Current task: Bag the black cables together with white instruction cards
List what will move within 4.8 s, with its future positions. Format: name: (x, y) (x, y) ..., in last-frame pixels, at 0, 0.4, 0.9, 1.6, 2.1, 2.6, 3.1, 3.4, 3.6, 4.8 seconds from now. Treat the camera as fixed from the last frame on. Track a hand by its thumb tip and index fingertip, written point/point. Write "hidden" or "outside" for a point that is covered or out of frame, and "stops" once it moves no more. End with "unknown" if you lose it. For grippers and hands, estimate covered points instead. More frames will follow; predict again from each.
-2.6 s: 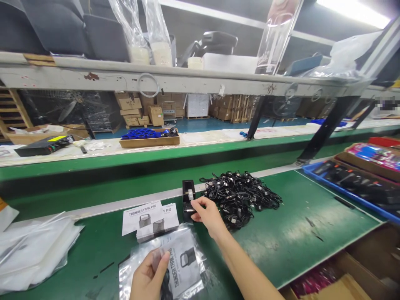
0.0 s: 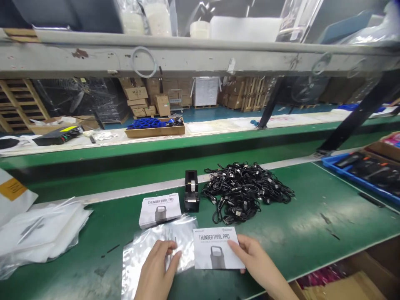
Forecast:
white instruction card: (216, 248) (223, 248) (225, 246) (213, 256) (191, 256) (157, 255) (157, 255) (157, 255) (157, 255) (177, 286)
clear plastic bag: (153, 254) (155, 258) (153, 257) (154, 259) (155, 254) (162, 250) (160, 252) (159, 252) (159, 252) (175, 269)
coiled black cable: hidden hidden hidden hidden hidden hidden hidden (197, 230) (196, 255) (169, 293)
left hand: (179, 247)/(176, 247) (190, 251)/(180, 256) (187, 247)/(187, 258) (191, 257)/(189, 257) (192, 258)/(192, 267) (187, 257)/(185, 263) (187, 256)/(186, 261) (185, 255)/(184, 258) (183, 252)/(180, 253) (169, 259)/(168, 263)
right hand: (226, 239)/(221, 246) (231, 240)/(225, 244) (234, 241)/(226, 242) (220, 249)/(220, 262) (204, 258)/(207, 262) (206, 216)/(208, 221) (220, 207)/(218, 210) (202, 238)/(201, 236) (198, 257)/(199, 260) (190, 274)/(196, 253)

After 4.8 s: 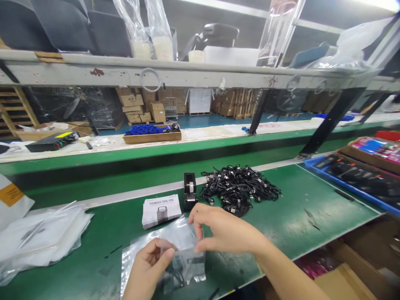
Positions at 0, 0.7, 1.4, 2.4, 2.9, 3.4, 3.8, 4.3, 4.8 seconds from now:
white instruction card: (182, 268) (191, 265) (186, 258) (168, 244) hidden hidden hidden hidden hidden
clear plastic bag: (179, 258) (188, 264) (182, 261) (166, 256) hidden hidden hidden hidden hidden
coiled black cable: (176, 273) (182, 271) (176, 268) (166, 267) hidden hidden hidden hidden hidden
white instruction card: (161, 209) (161, 209) (161, 209) (161, 209) (161, 209) (161, 209) (161, 209) (171, 251) (224, 249)
left hand: (174, 247)/(173, 252) (162, 236)/(169, 230) (174, 238)/(172, 239) (158, 243)/(159, 239) unknown
right hand: (194, 255)/(198, 238) (205, 235)/(194, 241) (190, 191)/(188, 197) (173, 254)/(193, 262) (196, 203)/(198, 200) (175, 227)/(163, 209) (176, 211)/(173, 212) (186, 246)/(184, 234) (234, 240)/(236, 245)

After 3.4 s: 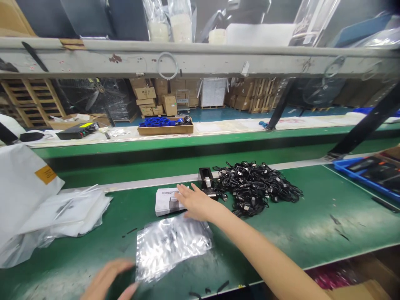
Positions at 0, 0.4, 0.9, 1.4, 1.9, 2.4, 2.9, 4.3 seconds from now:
white instruction card: (169, 200) (172, 198) (182, 238) (237, 242) (232, 242) (228, 255) (230, 266) (174, 234)
clear plastic bag: (174, 245) (174, 245) (174, 245) (185, 241) (192, 239) (190, 241) (194, 240) hidden
left hand: (136, 266)/(132, 248) (172, 271)/(178, 237) (170, 233)/(177, 232) (206, 246)/(203, 254) (203, 245)/(203, 258) (202, 250)/(201, 252) (204, 251)/(202, 253) unknown
right hand: (185, 217)/(175, 198) (186, 202)/(184, 203) (196, 237)/(195, 224) (246, 237)/(248, 241) (241, 239)/(248, 251) (237, 248)/(235, 253) (236, 257)/(235, 262) (225, 177)/(228, 163)

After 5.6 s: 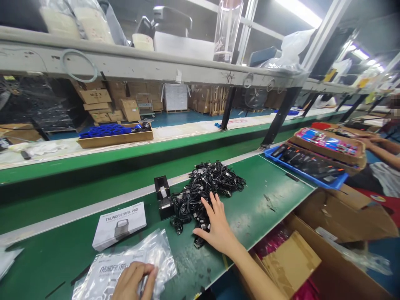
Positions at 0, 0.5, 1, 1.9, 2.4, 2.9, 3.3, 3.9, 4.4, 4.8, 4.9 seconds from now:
white instruction card: (114, 274) (114, 274) (114, 274) (114, 274) (105, 276) (137, 272) (170, 261) (168, 262) (162, 299) (164, 290) (165, 286)
clear plastic bag: hidden (127, 275) (124, 275) (119, 275) (106, 281) (137, 270) (174, 254) (166, 256) (148, 290) (155, 280) (158, 278)
coiled black cable: hidden hidden (182, 193) (155, 268) (107, 273) (138, 269) (174, 259) (166, 268) outside outside outside
right hand: (197, 227)/(202, 198) (204, 228)/(197, 229) (183, 196)/(187, 196) (151, 274)/(147, 273) (106, 276)/(111, 278) (163, 249)/(168, 254) (199, 227)/(203, 236) (178, 241)/(186, 250) (174, 263)/(168, 277) (169, 249)/(158, 234) (162, 273)/(161, 223)

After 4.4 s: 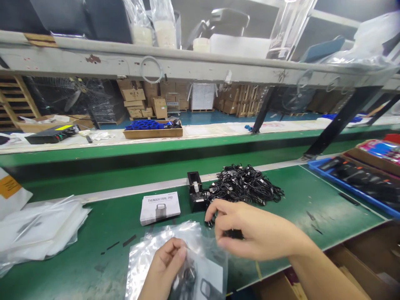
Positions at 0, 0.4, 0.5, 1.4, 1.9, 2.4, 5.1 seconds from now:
white instruction card: (203, 282) (207, 274) (203, 271) (197, 260) (199, 262) (197, 261) hidden
clear plastic bag: (199, 268) (202, 262) (198, 262) (194, 257) (196, 260) (195, 259) hidden
coiled black cable: (187, 282) (192, 285) (189, 282) (188, 273) (190, 273) (187, 271) hidden
left hand: (185, 248)/(187, 249) (199, 260)/(194, 247) (194, 250)/(190, 240) (181, 235)/(182, 235) (189, 237)/(186, 234) (186, 240)/(185, 238) unknown
right hand: (227, 251)/(222, 262) (218, 238)/(206, 222) (208, 258)/(202, 213) (202, 228)/(195, 228) (215, 233)/(203, 228) (202, 235)/(202, 213) (173, 208)/(173, 211)

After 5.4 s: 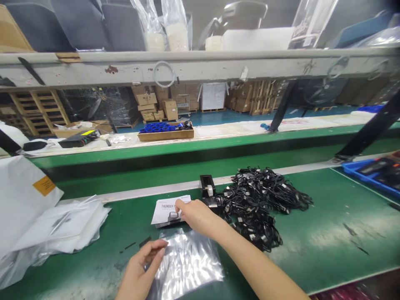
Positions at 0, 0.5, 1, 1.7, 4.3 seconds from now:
white instruction card: (171, 211) (169, 213) (167, 243) (247, 255) (177, 248)
clear plastic bag: (187, 262) (187, 262) (187, 262) (196, 249) (203, 248)
left hand: (166, 249)/(167, 245) (171, 249)/(172, 245) (160, 239)/(162, 236) (211, 257)/(205, 266) (210, 264)/(208, 269)
right hand: (186, 215)/(177, 212) (182, 223)/(176, 213) (186, 244)/(180, 236) (268, 259)/(270, 266) (229, 233)/(231, 231)

